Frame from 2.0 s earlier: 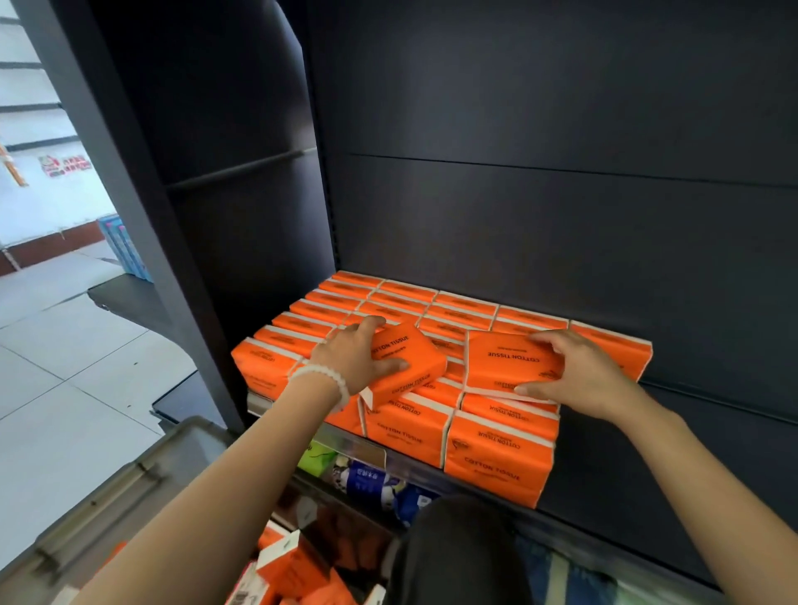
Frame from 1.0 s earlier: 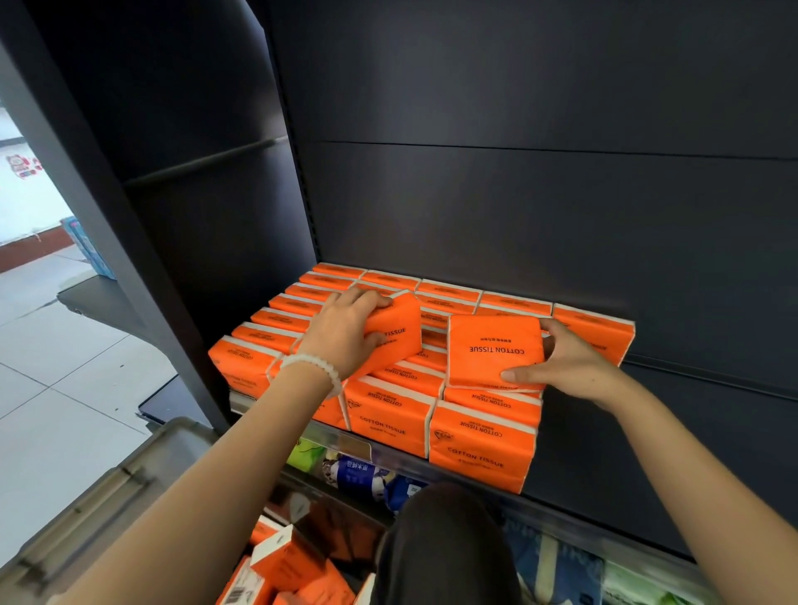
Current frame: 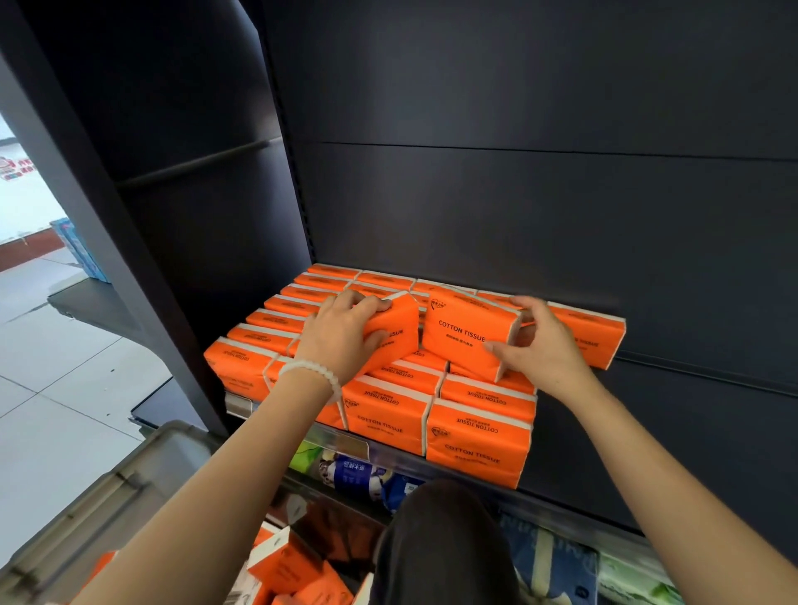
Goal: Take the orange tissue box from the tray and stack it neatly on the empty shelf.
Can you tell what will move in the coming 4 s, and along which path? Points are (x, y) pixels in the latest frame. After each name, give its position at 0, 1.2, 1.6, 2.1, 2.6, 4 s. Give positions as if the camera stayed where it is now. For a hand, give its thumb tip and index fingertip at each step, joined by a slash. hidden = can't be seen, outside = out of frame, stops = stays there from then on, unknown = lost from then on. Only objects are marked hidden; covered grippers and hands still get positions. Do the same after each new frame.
orange tissue pack: (387, 332) (600, 368) (599, 367) (595, 366) (595, 379) (595, 379)
orange tissue pack: (469, 333) (626, 347) (610, 341) stops
left hand: (386, 327)/(384, 296) (589, 360)/(606, 328) (592, 359)/(605, 333) (584, 359)/(598, 331) (558, 362)/(550, 348) (161, 595)/(153, 579)
right hand: (485, 343)/(506, 295) (637, 362)/(648, 334) (631, 360)/(633, 333) (625, 362)/(631, 342) (596, 370)/(597, 349) (236, 546)/(241, 513)

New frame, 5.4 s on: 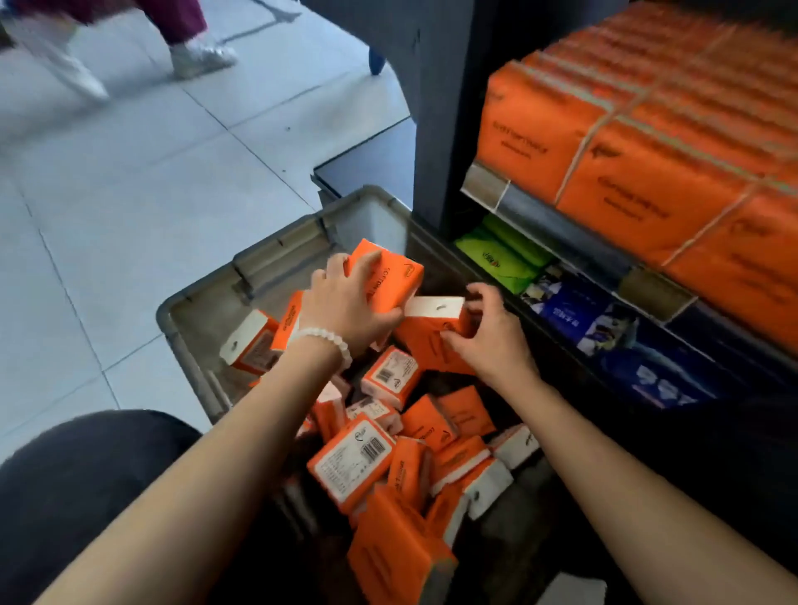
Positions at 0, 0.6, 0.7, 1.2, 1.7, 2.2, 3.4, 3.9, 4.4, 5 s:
orange tissue pack: (382, 279) outside outside outside outside outside hidden outside outside outside
orange tissue pack: (435, 332) outside outside outside outside outside outside outside outside outside
left hand: (399, 308)/(375, 252) outside outside outside outside outside unknown
right hand: (442, 333)/(463, 288) outside outside outside outside outside unknown

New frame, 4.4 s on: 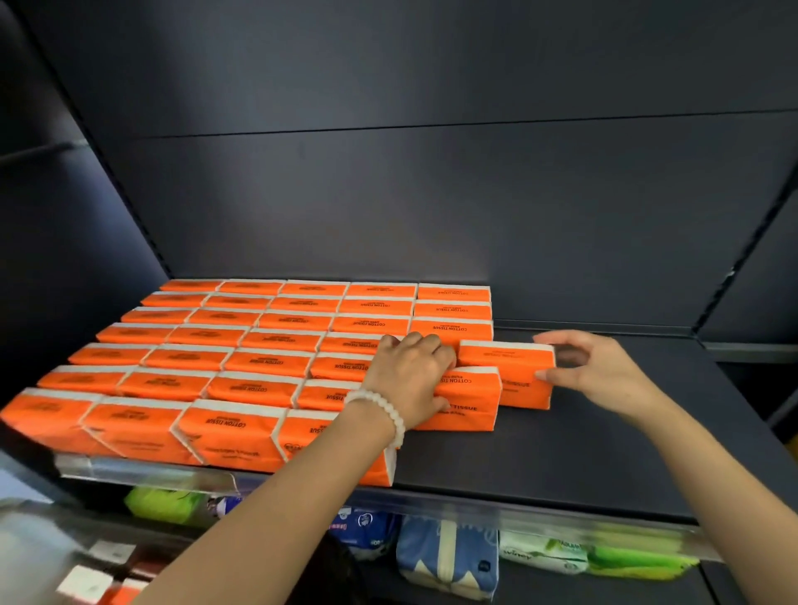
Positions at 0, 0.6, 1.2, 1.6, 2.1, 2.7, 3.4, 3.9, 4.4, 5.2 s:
orange tissue pack: (509, 372) (479, 358) (452, 358) stops
orange tissue pack: hidden hidden hidden outside outside outside outside outside outside (297, 367)
orange tissue pack: hidden hidden hidden hidden (143, 602) (143, 602) outside (126, 601) (87, 503) (375, 345)
left hand: (454, 394)/(455, 353) (442, 391)/(466, 338) (460, 376)/(458, 331) (214, 484)/(212, 463) outside outside outside outside outside (310, 381)/(299, 329)
right hand: (538, 378)/(533, 342) (502, 389)/(501, 350) (498, 330)/(500, 312) (247, 430)/(241, 410) outside outside/(135, 602) outside/(145, 598) outside/(126, 590) (68, 520)/(78, 479) (374, 336)/(379, 303)

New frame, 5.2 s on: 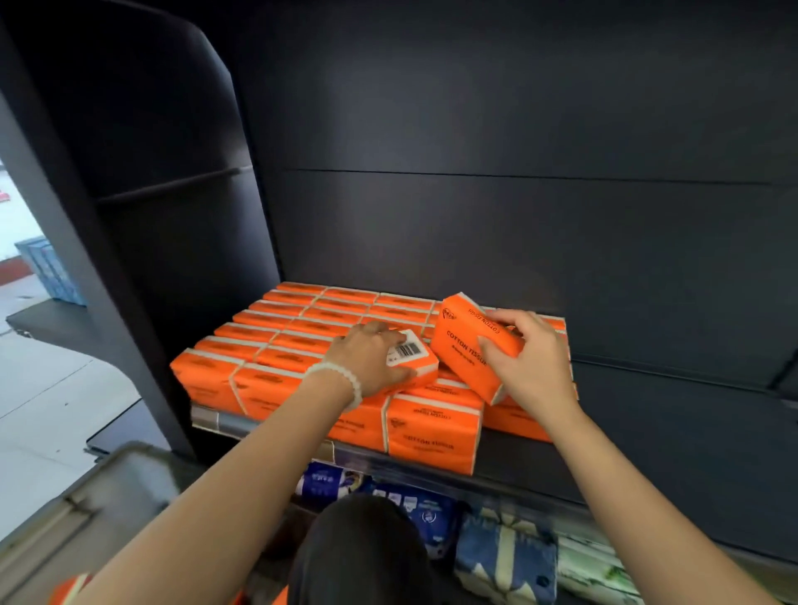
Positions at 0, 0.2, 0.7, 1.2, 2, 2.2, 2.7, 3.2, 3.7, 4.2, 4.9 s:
orange tissue pack: (405, 358) (399, 362) (385, 326) (386, 320) (564, 443) (540, 454) (531, 454) stops
orange tissue pack: (476, 347) (467, 346) (465, 343) (471, 345) (654, 428) (616, 435) (575, 434) (542, 409) (527, 416) (527, 416) hidden
left hand: (415, 371)/(405, 329) (396, 399)/(394, 335) (375, 328)/(381, 299) (376, 320)/(377, 292) (555, 442)/(558, 400) (534, 448)/(539, 411) (516, 452)/(523, 405) (515, 458)/(517, 416) (482, 458)/(470, 428) (199, 549)/(197, 513) outside
right hand: (479, 338)/(485, 312) (468, 338)/(473, 314) (469, 331)/(473, 308) (478, 346)/(501, 302) (685, 432)/(699, 394) (644, 441)/(651, 403) (604, 440)/(610, 419) (578, 432)/(572, 415) (562, 401)/(557, 386) (259, 477)/(261, 454) (160, 554)/(165, 529)

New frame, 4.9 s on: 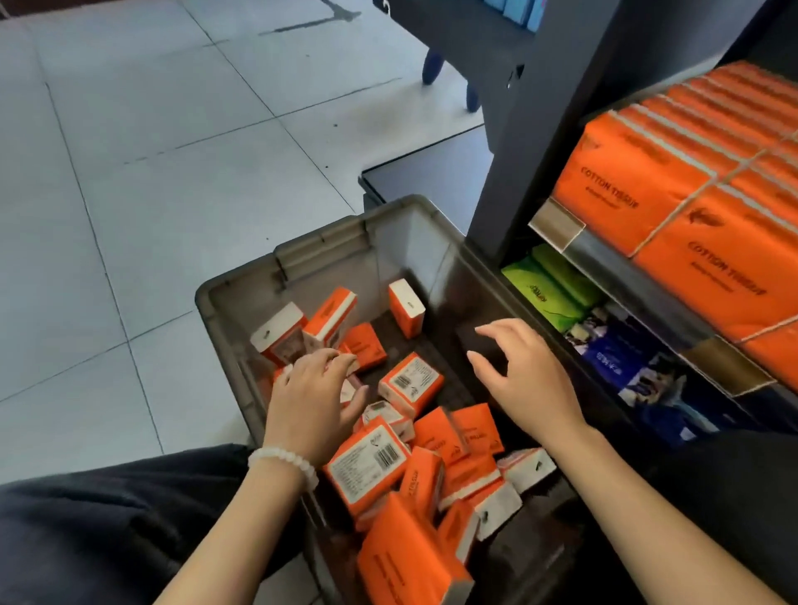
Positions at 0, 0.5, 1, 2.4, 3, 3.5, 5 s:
orange tissue pack: (329, 318) (335, 308) (337, 317) outside outside outside outside
orange tissue pack: (410, 383) (408, 380) (405, 386) outside outside outside outside
left hand: (362, 395)/(347, 370) (352, 328)/(339, 302) (338, 340)/(341, 309) outside outside outside outside
right hand: (472, 350)/(474, 325) (409, 378)/(425, 350) (386, 393)/(417, 352) outside outside outside outside

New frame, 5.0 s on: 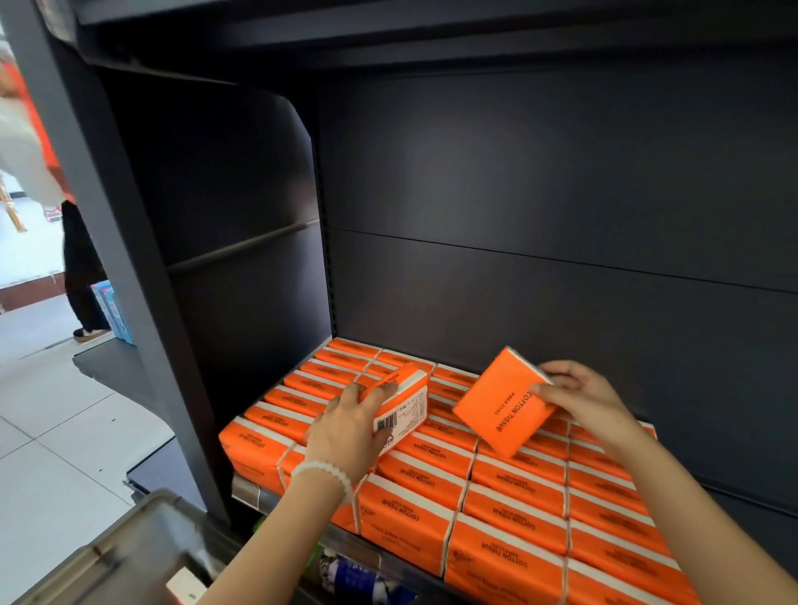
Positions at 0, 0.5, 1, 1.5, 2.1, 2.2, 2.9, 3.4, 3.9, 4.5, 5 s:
orange tissue pack: (398, 407) (396, 407) (398, 395) (404, 439) (416, 449) (417, 441) (377, 447) (395, 446) (402, 438) (358, 338) (365, 331)
orange tissue pack: (505, 402) (475, 419) (486, 408) (495, 409) (496, 410) (497, 412) (496, 413) (495, 416) (496, 417) (451, 349) (415, 341)
left hand: (391, 422)/(392, 373) (390, 424)/(389, 377) (398, 403)/(397, 365) (400, 437)/(380, 394) (415, 463)/(412, 392) (413, 448)/(409, 380) (384, 439)/(382, 396) (389, 454)/(381, 393) (386, 451)/(378, 378) (346, 328)/(367, 302) (363, 324)/(376, 303)
right hand: (530, 387)/(534, 368) (497, 424)/(493, 391) (508, 420)/(515, 377) (518, 424)/(524, 380) (518, 424)/(520, 385) (518, 425)/(521, 386) (520, 426)/(527, 387) (518, 434)/(525, 393) (513, 432)/(528, 392) (470, 358)/(485, 329) (428, 351)/(440, 326)

